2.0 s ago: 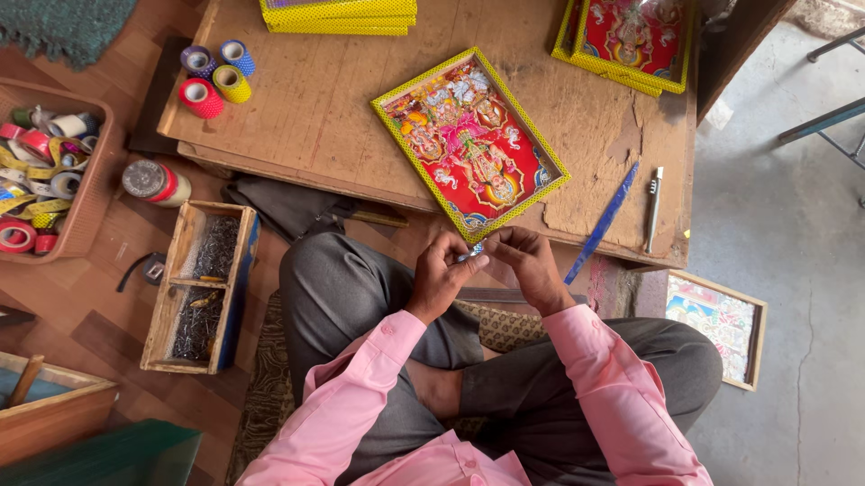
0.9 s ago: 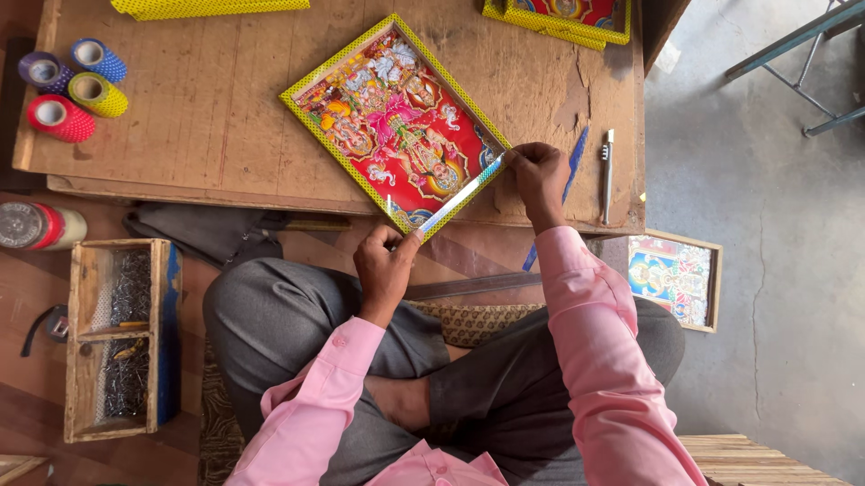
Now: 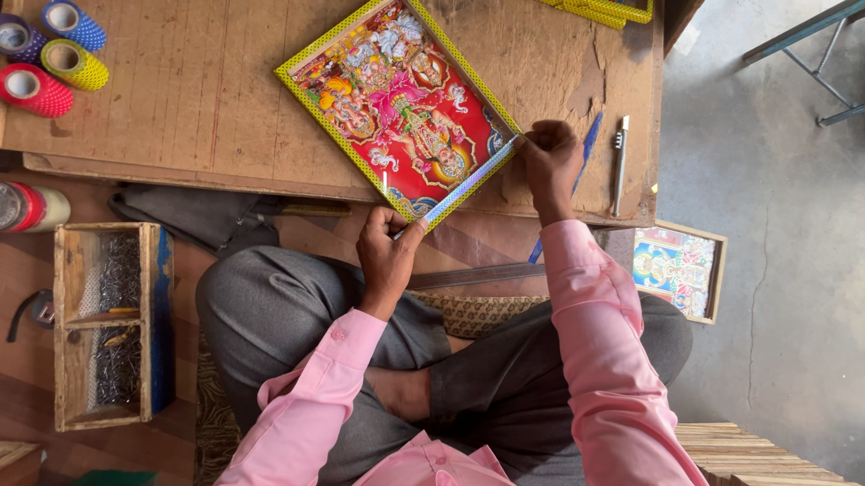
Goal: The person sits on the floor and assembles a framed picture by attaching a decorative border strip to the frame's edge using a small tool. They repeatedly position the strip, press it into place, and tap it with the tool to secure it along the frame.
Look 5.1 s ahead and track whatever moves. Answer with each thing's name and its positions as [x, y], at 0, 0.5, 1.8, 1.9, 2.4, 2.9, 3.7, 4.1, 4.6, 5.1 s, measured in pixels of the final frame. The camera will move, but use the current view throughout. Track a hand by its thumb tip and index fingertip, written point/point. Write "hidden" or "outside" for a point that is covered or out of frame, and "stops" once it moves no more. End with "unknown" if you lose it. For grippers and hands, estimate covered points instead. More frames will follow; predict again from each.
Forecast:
small roll of silver holographic tape: [397, 232] [394, 232] hidden hidden hidden hidden [405, 219] [405, 219] [389, 227] [383, 222]
long blue blade: [570, 185] [570, 185] [570, 185] [570, 185] [556, 180] [523, 163] [398, 202] [397, 201] [522, 166] [557, 179]
left hand: [422, 218]/[404, 226] [421, 218]/[405, 225] [419, 210]/[396, 198] [415, 205]/[391, 190] [398, 198]/[371, 188] [397, 202]/[371, 190] [401, 206]/[391, 200] [400, 203]/[392, 201] [389, 198]/[391, 205] [405, 206]/[394, 217]
right hand: [520, 137]/[530, 128] [520, 139]/[523, 131] [419, 206]/[479, 175] [427, 204]/[480, 171] [532, 187]/[555, 182] [509, 183]/[511, 175] [421, 223]/[416, 201] [424, 224]/[420, 199] [521, 179]/[529, 160] [471, 198]/[493, 182]

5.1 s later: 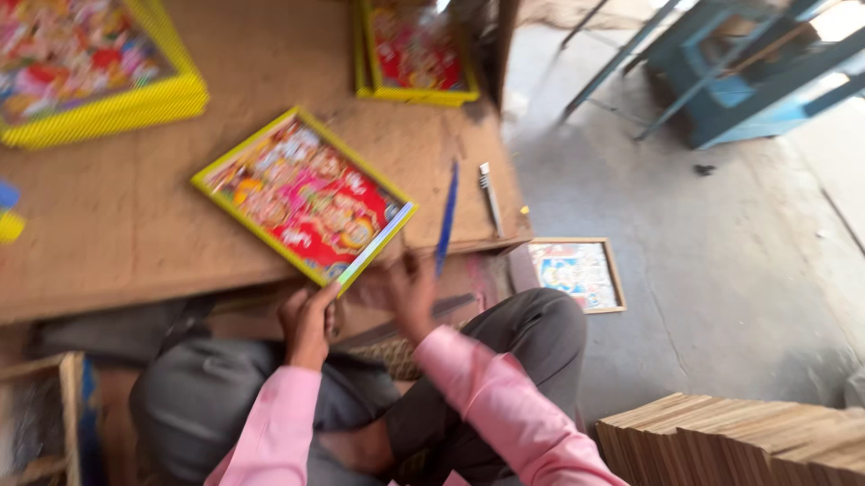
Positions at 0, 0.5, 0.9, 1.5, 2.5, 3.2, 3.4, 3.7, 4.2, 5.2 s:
yellow-bordered framed deity picture: [304, 200] [322, 194] [317, 193] [306, 198] [320, 206] stops
small roll of silver holographic tape: [316, 303] [308, 299] [272, 307] [293, 309] [339, 317] [363, 308] [363, 310] [366, 309] [363, 309] [321, 320]
left hand: [334, 284]/[327, 297] [296, 271]/[298, 270] [250, 275]/[257, 282] [273, 280]/[263, 278] [351, 317]/[314, 283] [389, 312]/[336, 269] [389, 310]/[340, 270] [391, 312]/[349, 269] [389, 308]/[359, 290] [341, 299]/[333, 325]
right hand: [392, 262]/[407, 243] [368, 260]/[363, 258] [405, 209]/[407, 208] [400, 201]/[400, 195] [377, 276]/[374, 266] [383, 295]/[374, 292] [382, 298]/[374, 296] [387, 295]/[378, 294] [384, 293]/[380, 295] [433, 179]/[433, 180]

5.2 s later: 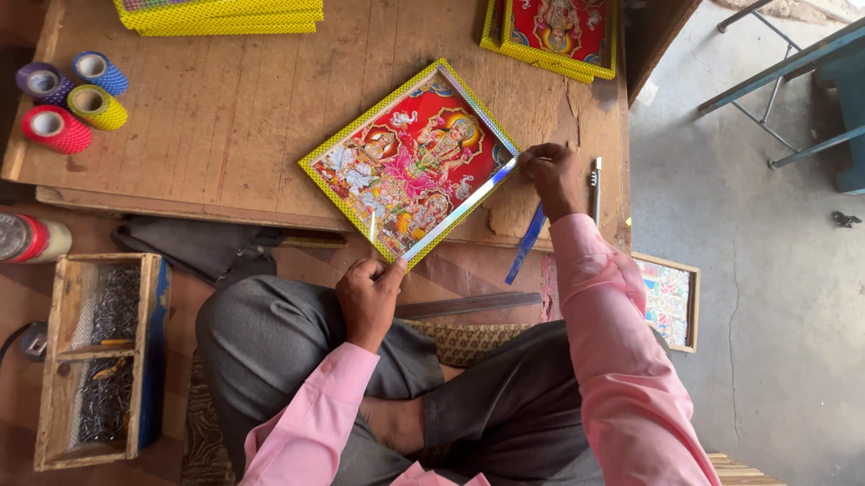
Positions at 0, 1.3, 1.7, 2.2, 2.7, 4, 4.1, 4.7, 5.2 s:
long blue blade: [535, 224] [535, 224] [535, 224] [535, 224] [535, 224] [535, 224] [535, 224] [535, 224] [543, 207]
left hand: [402, 259]/[388, 282] [399, 264]/[381, 271] [398, 264]/[380, 271] [396, 263]/[379, 271] [397, 264]/[379, 269] [402, 266]/[378, 256] [403, 264]/[382, 253] [408, 247]/[387, 235] [408, 243]/[383, 231]
right hand: [525, 154]/[525, 155] [520, 160]/[520, 163] [520, 159]/[520, 162] [518, 159]/[519, 161] [528, 152]/[524, 153] [524, 154]/[530, 153] [518, 157]/[536, 150] [443, 228]/[480, 198] [530, 223]/[551, 218]

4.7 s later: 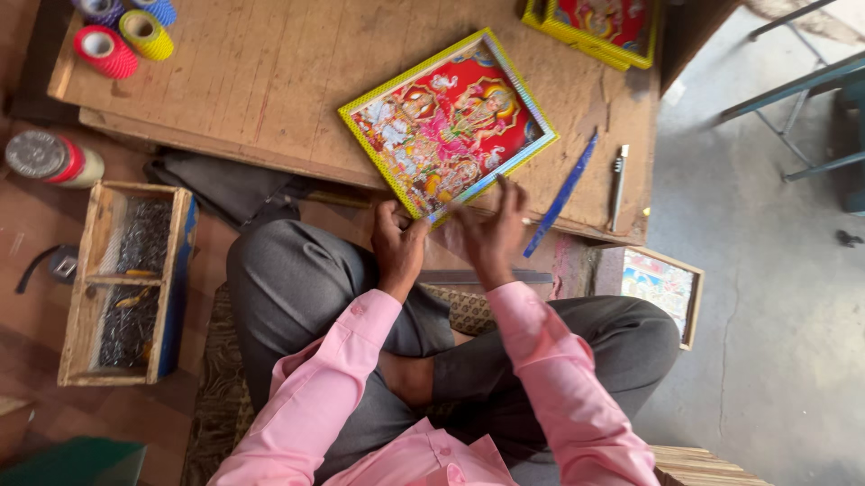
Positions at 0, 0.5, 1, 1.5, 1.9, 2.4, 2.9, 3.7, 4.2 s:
yellow-bordered framed deity picture: [447, 127] [447, 127] [447, 127] [447, 127] [447, 127] [447, 127] [440, 123] [418, 122] [418, 122]
small roll of silver holographic tape: hidden hidden hidden hidden [402, 216] [379, 193] [354, 167] [436, 246] [433, 246]
long blue blade: [562, 193] [562, 191] [443, 175] [418, 199] [436, 193] [570, 187] stops
left hand: [424, 219]/[404, 205] [424, 214]/[400, 200] [419, 212]/[408, 201] [418, 213]/[406, 206] [399, 198]/[398, 194] [369, 128]/[341, 113] [357, 140]/[356, 148] [443, 255]/[437, 215] [444, 254]/[436, 231]
right hand: [461, 203]/[501, 176] [544, 209]/[565, 207] [469, 220]/[473, 199] [438, 226]/[435, 210] [456, 220]/[459, 201] [535, 209]/[571, 207] [454, 213]/[455, 200] [463, 239]/[448, 232] [455, 242]/[449, 241]

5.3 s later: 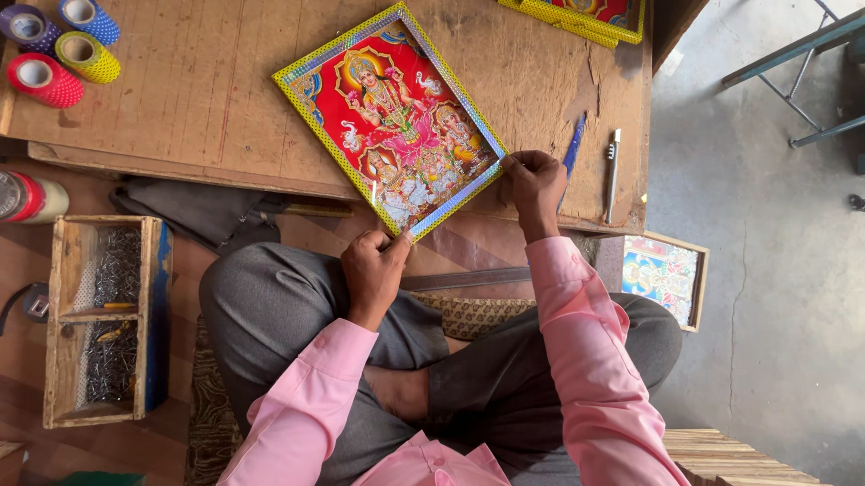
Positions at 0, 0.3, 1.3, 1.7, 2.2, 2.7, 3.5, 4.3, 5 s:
long blue blade: [566, 170] [566, 170] [566, 170] [566, 170] [566, 170] [566, 170] [566, 170] [518, 166] [400, 200]
left hand: [409, 232]/[393, 257] [408, 234]/[393, 257] [408, 233]/[395, 258] [408, 232]/[390, 236] [405, 234]/[388, 235] [407, 232]/[390, 231] [410, 219]/[389, 206] [408, 214]/[388, 202] [407, 220]/[396, 205]
right hand: [508, 157]/[509, 161] [508, 158]/[507, 163] [512, 157]/[519, 149] [510, 155]/[512, 153] [510, 153]/[511, 153] [510, 154]/[515, 152] [466, 193]/[502, 171] [510, 195]/[510, 190] [429, 231]/[423, 211]

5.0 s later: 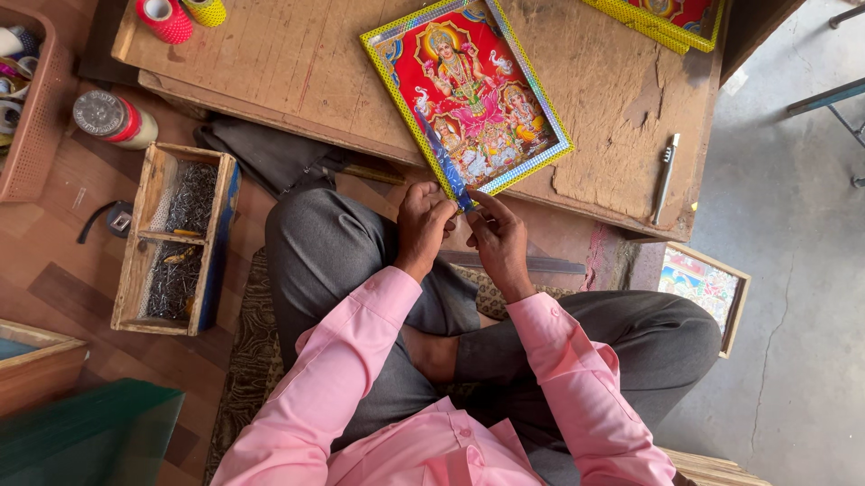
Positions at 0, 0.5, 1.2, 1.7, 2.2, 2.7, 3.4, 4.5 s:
yellow-bordered framed deity picture: [466, 97] [466, 97] [466, 97] [469, 100] [468, 115] [479, 113] stops
small roll of silver holographic tape: hidden hidden hidden [362, 77] [450, 228] [463, 227] [464, 225] [415, 224]
long blue blade: [451, 175] [450, 177] [600, 170] [601, 186] stops
left hand: [452, 200]/[442, 186] [452, 199]/[443, 189] [427, 163]/[408, 145] [376, 54]/[369, 55] [448, 223]/[426, 196] [472, 238]/[467, 196] [472, 231]/[464, 234] [442, 210]/[423, 217]
right hand: [470, 214]/[468, 195] [470, 215]/[468, 194] [582, 197]/[611, 191] [451, 219]/[461, 198] [571, 133]/[575, 118] [490, 229]/[475, 218] [480, 220]/[476, 222] [578, 133]/[576, 136]

